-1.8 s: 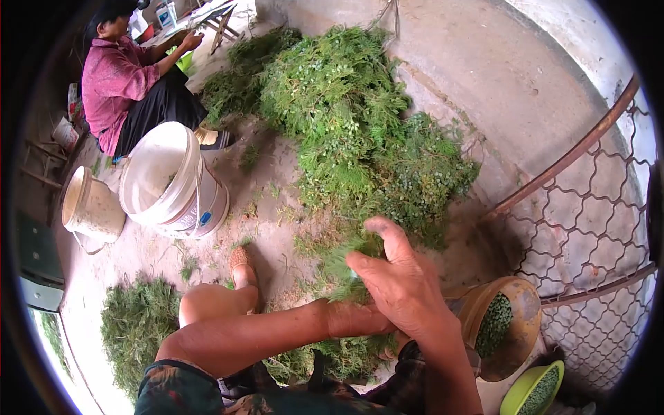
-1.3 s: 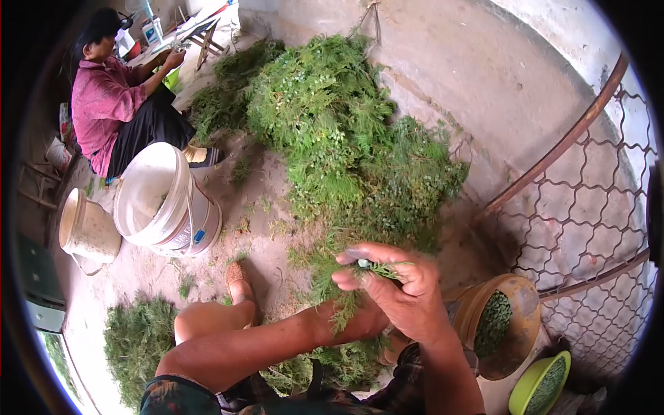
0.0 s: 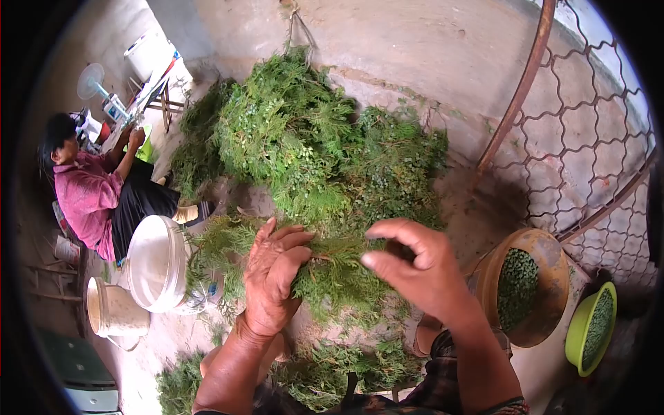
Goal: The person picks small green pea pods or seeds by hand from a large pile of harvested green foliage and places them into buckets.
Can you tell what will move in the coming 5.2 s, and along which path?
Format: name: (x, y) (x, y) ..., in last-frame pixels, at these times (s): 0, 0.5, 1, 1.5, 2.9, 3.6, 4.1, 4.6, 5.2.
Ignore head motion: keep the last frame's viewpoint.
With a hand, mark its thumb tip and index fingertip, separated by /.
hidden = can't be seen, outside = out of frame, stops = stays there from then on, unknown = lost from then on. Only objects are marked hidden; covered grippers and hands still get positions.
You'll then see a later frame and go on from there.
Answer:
green cypress branch: (306, 268) (324, 287) (336, 285) (327, 272) (303, 277) (294, 251) (308, 244) (330, 240) (332, 258)
left hand: (307, 270)/(310, 251) (327, 297)/(336, 260) (330, 288)/(342, 272) (337, 280)/(334, 267) (303, 251)/(304, 248) (265, 234)/(272, 231) (305, 248)/(303, 233) (343, 274)/(333, 240) (347, 266)/(346, 252)
right hand: (372, 254)/(376, 235) (362, 277)/(374, 270) (373, 246)/(383, 237) (354, 276)/(353, 258) (318, 280)/(321, 279) (399, 211)/(385, 221) (376, 236)/(373, 227) (354, 242)/(366, 224) (351, 249)/(355, 245)

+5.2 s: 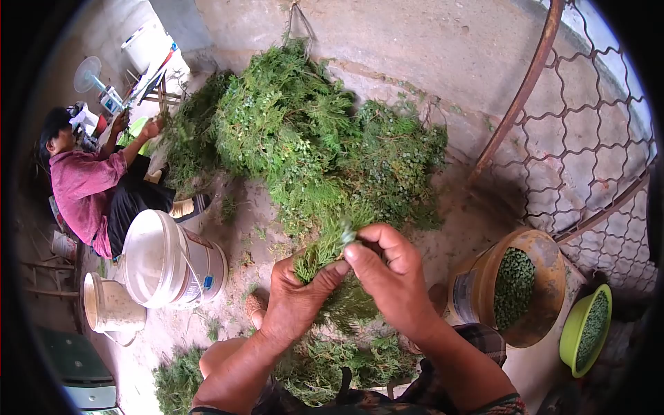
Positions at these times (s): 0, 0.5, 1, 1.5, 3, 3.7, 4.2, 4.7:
green cypress branch: (330, 259) (331, 271) (327, 278) (331, 290) (323, 277) (312, 253) (279, 253) (296, 256)
handful of small green seed pods: (349, 237) (422, 227) (427, 230) (433, 232) hidden (344, 243) (400, 220) (352, 252)
left hand: (345, 267)/(344, 252) (325, 265)/(326, 262) (331, 276)/(332, 266) (316, 298)/(307, 266) (323, 277)/(323, 262) (326, 271)/(330, 239) (273, 238)/(276, 240) (295, 240)/(295, 229)
right hand: (350, 252)/(354, 246) (429, 202)/(419, 208) (351, 248)/(353, 246) (437, 200)/(419, 217) (394, 227)/(380, 243) (333, 249)/(332, 235) (409, 186)/(386, 194) (325, 247)/(337, 224)

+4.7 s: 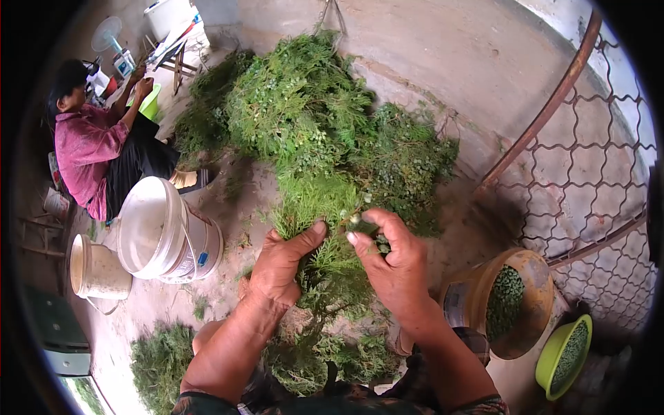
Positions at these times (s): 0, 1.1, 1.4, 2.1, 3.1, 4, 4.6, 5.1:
green cypress branch: (324, 241) (341, 228) (339, 230) (338, 240) (343, 244) (345, 244) (350, 252) (336, 255)
handful of small green seed pods: (381, 243) (380, 250) (367, 257) (408, 247) hidden (377, 268) (378, 277) hidden
left hand: (324, 224)/(324, 214) (346, 242)/(346, 235) (349, 246)/(350, 237) (341, 230)/(343, 241) (367, 259)/(360, 240) (362, 253)/(365, 245) (374, 264)/(373, 252) (335, 234)/(335, 243)
right hand: (355, 235)/(370, 214) (363, 246)/(369, 223) (357, 255)/(366, 239) (422, 215)/(395, 223) (380, 232)/(367, 248) (401, 233)/(366, 261) (395, 243)/(371, 258) (383, 248)/(370, 243)

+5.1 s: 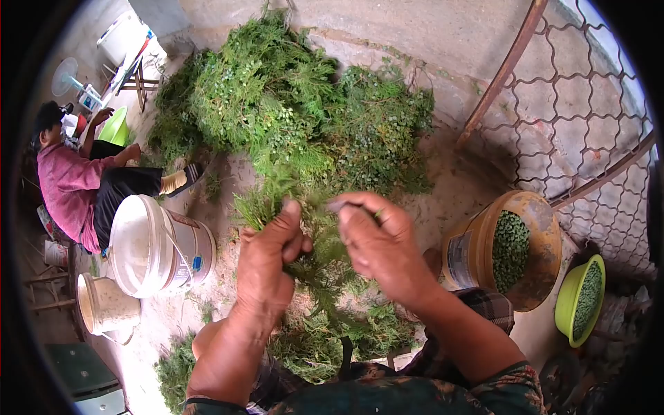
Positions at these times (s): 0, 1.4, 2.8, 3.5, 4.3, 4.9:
green cypress branch: (301, 228) (284, 241) (295, 240) (306, 239) (308, 232) (309, 238)
handful of small green seed pods: hidden (354, 234) (355, 242) (357, 242) (359, 241) (388, 242)
left hand: (294, 205)/(297, 215) (300, 228)/(303, 224) (304, 226)/(300, 242) (326, 247)/(321, 254) (314, 234)/(305, 249) (304, 229)/(319, 231)
right hand: (349, 209)/(336, 207) (326, 250)/(332, 225) (351, 217)/(338, 221) (331, 240)/(340, 252) (331, 239)/(333, 234) (383, 196)/(369, 214)

